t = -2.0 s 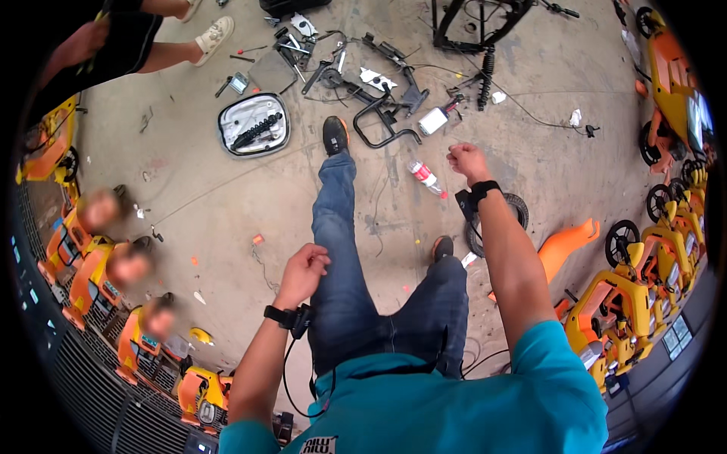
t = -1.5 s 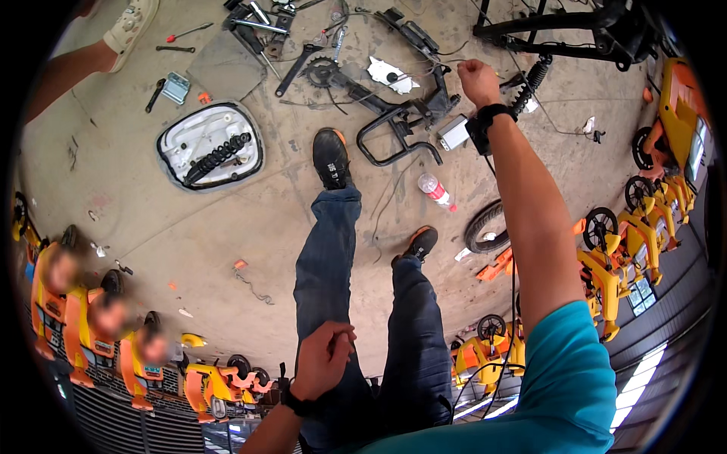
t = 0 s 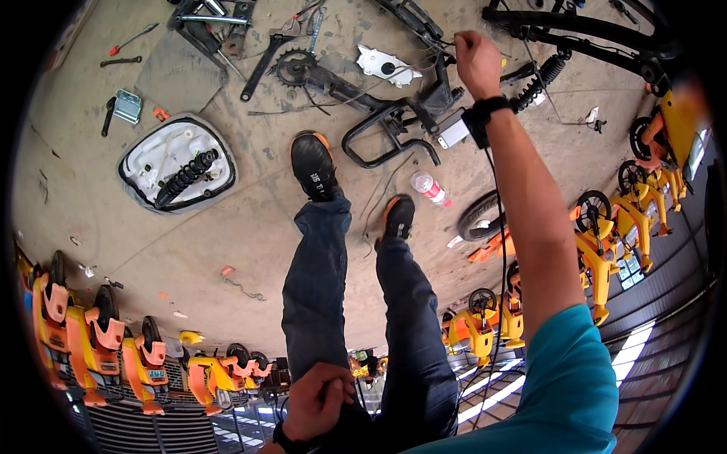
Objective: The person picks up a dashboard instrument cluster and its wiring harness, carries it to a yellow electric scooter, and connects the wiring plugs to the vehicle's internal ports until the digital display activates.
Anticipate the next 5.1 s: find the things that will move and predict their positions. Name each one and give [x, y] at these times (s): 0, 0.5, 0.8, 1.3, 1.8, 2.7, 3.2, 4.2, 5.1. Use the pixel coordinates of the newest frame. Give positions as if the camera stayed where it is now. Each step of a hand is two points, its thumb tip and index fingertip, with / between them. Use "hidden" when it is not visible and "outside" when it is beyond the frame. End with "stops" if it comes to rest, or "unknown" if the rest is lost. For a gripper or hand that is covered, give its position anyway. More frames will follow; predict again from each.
white-backed instrument cluster with colored wires: [387, 67] [387, 67] [386, 67] [390, 68] [396, 63] [451, 37] [538, 76] outside outside
left hand: [335, 379]/[347, 378] [340, 384]/[351, 381] [337, 386]/[349, 383] [323, 383]/[336, 380] [331, 384]/[342, 380] [337, 378]/[348, 376] [339, 371]/[347, 368] [550, 452]/[572, 434] outside
right hand: [456, 36]/[458, 37] [433, 35]/[443, 37] [437, 45]/[446, 41] [470, 43]/[470, 46] [480, 52]/[478, 54] [538, 71]/[535, 71] [588, 111]/[582, 105] outside outside/[546, 451]

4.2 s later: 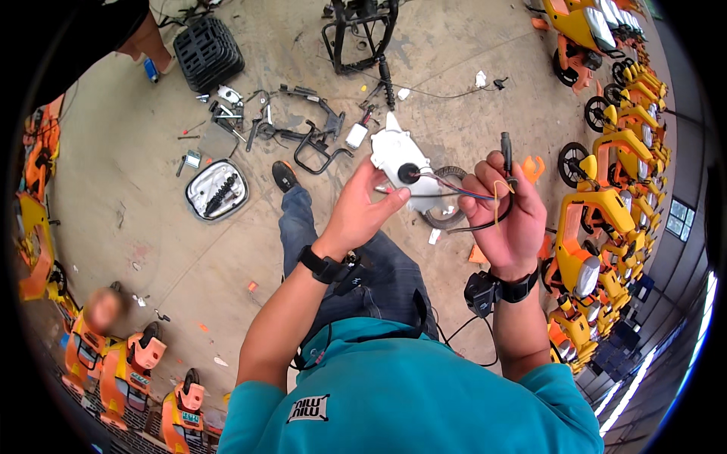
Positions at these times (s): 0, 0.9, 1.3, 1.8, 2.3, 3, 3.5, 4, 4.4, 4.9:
white-backed instrument cluster with colored wires: [403, 165] [401, 211] [410, 212] [418, 183] [390, 188] [404, 341] [423, 394] [448, 421] [441, 432] [461, 432]
black-faced instrument cluster with black cable: hidden hidden hidden [156, 0] [133, 29] [474, 316] [508, 419] [506, 402] [496, 418] [501, 420]
left hand: [406, 191]/[400, 154] [399, 229]/[390, 208] [390, 213]/[387, 194] [186, 31]/[192, 42] [151, 37]/[161, 36] [437, 323]/[437, 304] [509, 418]/[493, 410] [503, 396]/[495, 395] [492, 414]/[487, 410] [496, 417]/[494, 416]
right hand: [521, 166]/[502, 163] [453, 245]/[442, 223] [417, 239]/[412, 231] [419, 196]/[418, 198] [378, 199]/[378, 196] [410, 379]/[422, 351] [439, 417]/[449, 403] [464, 434]/[467, 427] [457, 440]/[458, 437] [474, 438]/[474, 436]

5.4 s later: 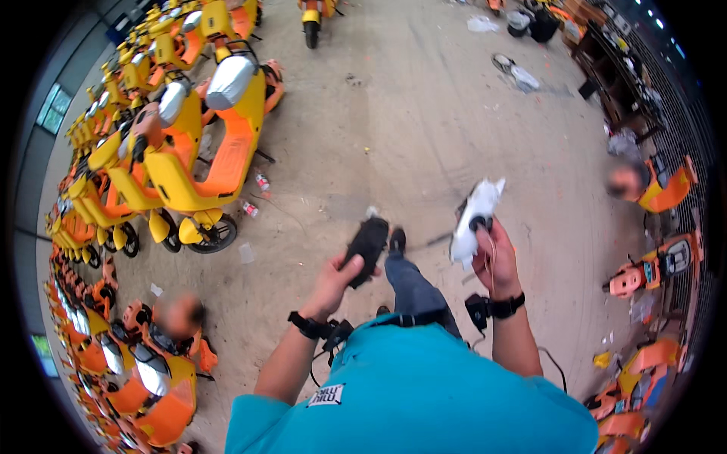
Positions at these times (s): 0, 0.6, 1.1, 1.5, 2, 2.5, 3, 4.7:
white-backed instrument cluster with colored wires: [476, 220] [396, 40] outside outside outside outside outside outside
black-faced instrument cluster with black cable: [366, 250] [334, 28] outside outside outside outside outside outside
left hand: [360, 259]/[370, 254] [334, 39]/[329, 38] outside outside outside outside outside outside
right hand: [478, 230]/[471, 207] [397, 41]/[398, 39] outside outside outside outside outside outside

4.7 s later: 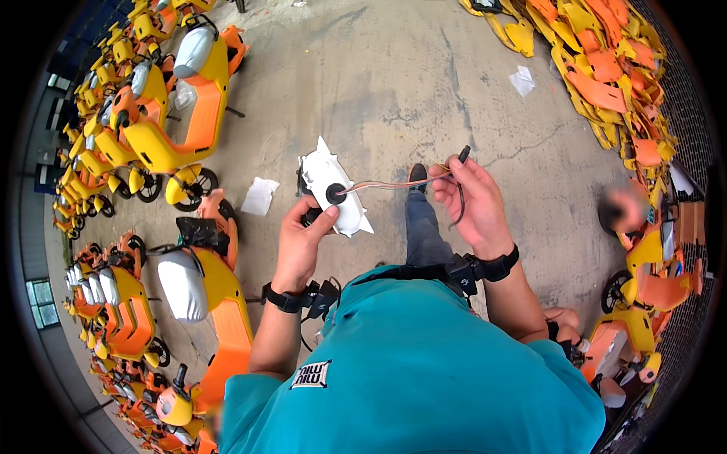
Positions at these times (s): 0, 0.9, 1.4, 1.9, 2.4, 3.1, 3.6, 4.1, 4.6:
white-backed instrument cluster with colored wires: [334, 191] outside outside outside outside outside stops
black-faced instrument cluster with black cable: [306, 187] outside outside outside outside outside outside outside outside
left hand: [333, 207]/[333, 207] outside outside outside outside outside outside outside outside
right hand: [459, 162]/[447, 164] outside outside outside outside outside outside outside outside

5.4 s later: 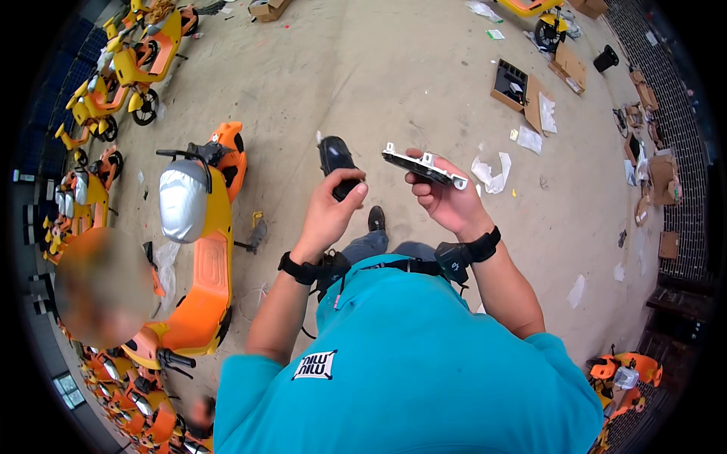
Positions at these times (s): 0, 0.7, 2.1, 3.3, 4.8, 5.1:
white-backed instrument cluster with colored wires: [424, 168] outside outside outside outside outside
black-faced instrument cluster with black cable: [337, 165] outside outside outside outside outside
left hand: [366, 186]/[367, 174] outside outside outside outside outside
right hand: [436, 154]/[409, 155] outside outside outside outside outside

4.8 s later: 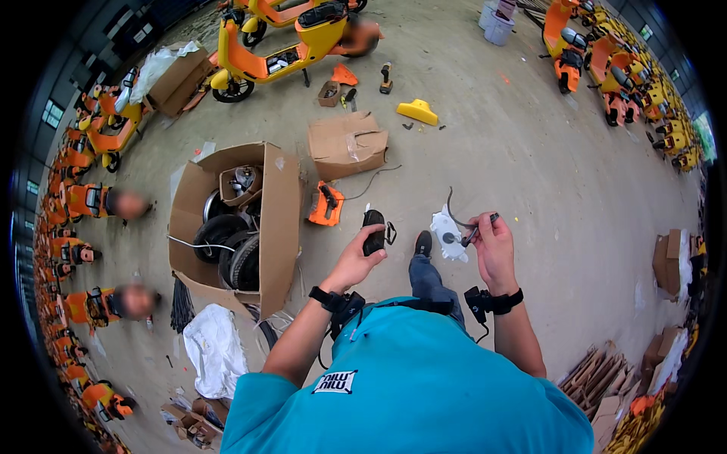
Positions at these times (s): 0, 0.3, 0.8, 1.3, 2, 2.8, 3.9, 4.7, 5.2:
white-backed instrument cluster with colored wires: [449, 235] [479, 129] [407, 27] outside outside outside outside outside outside
black-faced instrument cluster with black cable: [373, 232] [372, 158] [363, 70] [336, 20] [302, 1] [268, 5] outside outside [268, 3]
left hand: [384, 254]/[383, 228] [381, 163]/[358, 150] [371, 72]/[367, 72] [340, 21]/[335, 23] [304, 2]/[300, 2] [262, 3]/[264, 2] outside outside [260, 7]/[261, 10]
right hand: [485, 214]/[478, 220] [485, 109]/[475, 113] [423, 35]/[416, 39] [363, 11]/[356, 15] [320, 9]/[316, 13] outside/[281, 2] outside [319, 16]/[321, 15] [264, 3]/[264, 7]

